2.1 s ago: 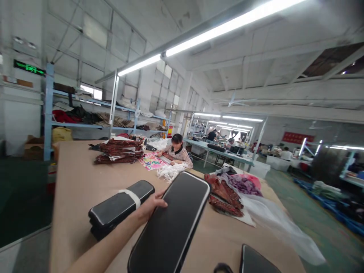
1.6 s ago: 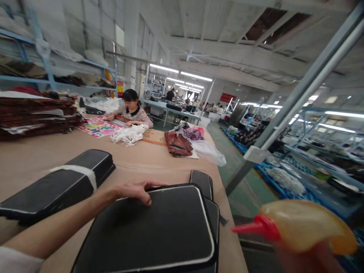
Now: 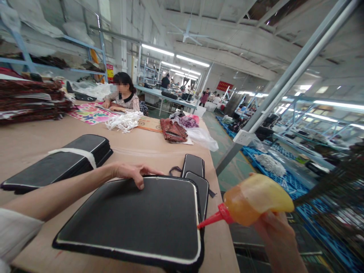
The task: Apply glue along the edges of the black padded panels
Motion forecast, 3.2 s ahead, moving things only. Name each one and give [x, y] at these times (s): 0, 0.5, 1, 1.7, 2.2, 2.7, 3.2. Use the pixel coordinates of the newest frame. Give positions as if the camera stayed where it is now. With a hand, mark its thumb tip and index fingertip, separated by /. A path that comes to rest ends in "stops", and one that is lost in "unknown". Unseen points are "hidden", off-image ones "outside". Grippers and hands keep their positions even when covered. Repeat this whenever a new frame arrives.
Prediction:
black padded panel: [136, 218] [136, 215] [138, 208] [143, 208] [148, 208] [151, 208] [154, 208]
glue bottle with red nozzle: hidden [254, 203] [250, 207] [246, 212] [242, 213] [237, 211] [233, 210]
left hand: [142, 190]/[166, 181] [140, 189]/[164, 178] [139, 185]/[160, 170] [143, 184]/[157, 168] [149, 184]/[160, 168] [153, 184]/[162, 168] [154, 182]/[162, 167]

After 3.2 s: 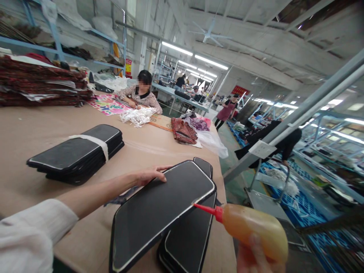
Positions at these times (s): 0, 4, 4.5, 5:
black padded panel: [162, 209] [145, 182] [154, 175] [159, 189]
left hand: [166, 182]/[173, 167] [145, 168]/[148, 152] [151, 163]/[157, 146] [153, 175]/[164, 159]

